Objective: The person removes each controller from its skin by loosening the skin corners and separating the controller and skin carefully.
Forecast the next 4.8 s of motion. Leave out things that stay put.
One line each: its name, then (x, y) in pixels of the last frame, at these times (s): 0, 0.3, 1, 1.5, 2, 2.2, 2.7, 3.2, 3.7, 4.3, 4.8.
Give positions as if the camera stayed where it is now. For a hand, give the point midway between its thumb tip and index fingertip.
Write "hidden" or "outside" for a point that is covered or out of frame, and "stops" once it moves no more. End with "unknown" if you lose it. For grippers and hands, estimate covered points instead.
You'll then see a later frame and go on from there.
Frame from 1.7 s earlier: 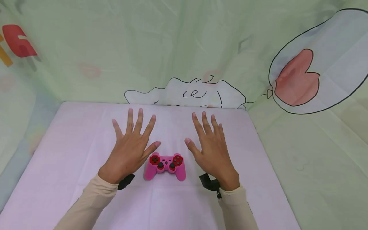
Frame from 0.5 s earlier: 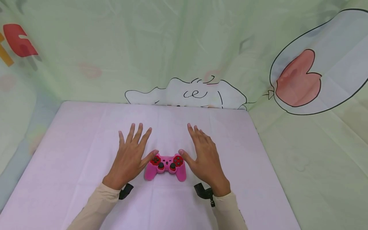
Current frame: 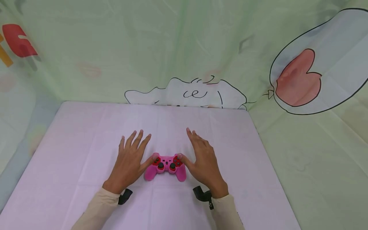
left hand: (163, 146) (162, 148) (161, 154) (162, 157) (163, 160) (164, 161) (164, 161) (164, 162) (163, 162) (161, 161) (159, 161)
right hand: (192, 143) (191, 145) (188, 151) (186, 156) (185, 160) (185, 161) (184, 162) (185, 163) (185, 163) (184, 160) (184, 159)

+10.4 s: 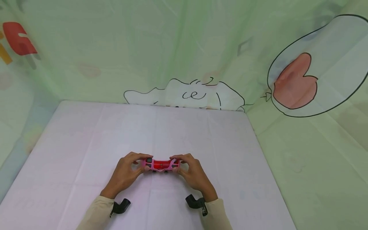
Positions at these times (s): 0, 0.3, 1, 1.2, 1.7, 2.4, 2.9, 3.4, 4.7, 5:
right hand: (180, 163) (180, 164) (179, 167) (179, 167) (179, 168) (173, 167) (176, 167) (179, 167) (182, 169) (185, 171)

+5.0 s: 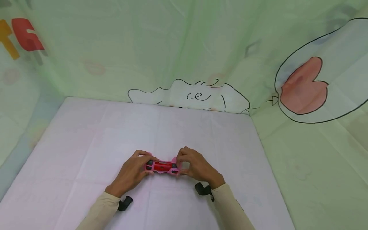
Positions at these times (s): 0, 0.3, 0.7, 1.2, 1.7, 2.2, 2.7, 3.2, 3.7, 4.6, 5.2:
right hand: (186, 173) (187, 173) (186, 174) (186, 174) (187, 176) (185, 175) (186, 176) (186, 171) (175, 169) stops

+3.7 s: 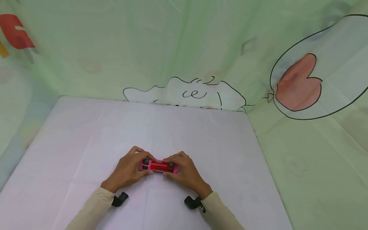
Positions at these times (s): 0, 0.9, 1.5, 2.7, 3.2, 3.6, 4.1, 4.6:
left hand: (163, 167) (160, 162) (157, 163) (158, 164) (154, 166) (154, 166) (151, 169) (150, 172)

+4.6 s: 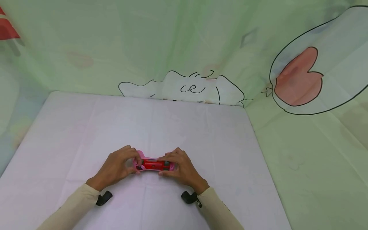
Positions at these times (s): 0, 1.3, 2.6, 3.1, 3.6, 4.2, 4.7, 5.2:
left hand: (148, 170) (147, 174) (150, 168) (149, 162) (151, 158) stops
right hand: (166, 167) (167, 167) (174, 168) (178, 160) (180, 158) (178, 154) (178, 158) (179, 158)

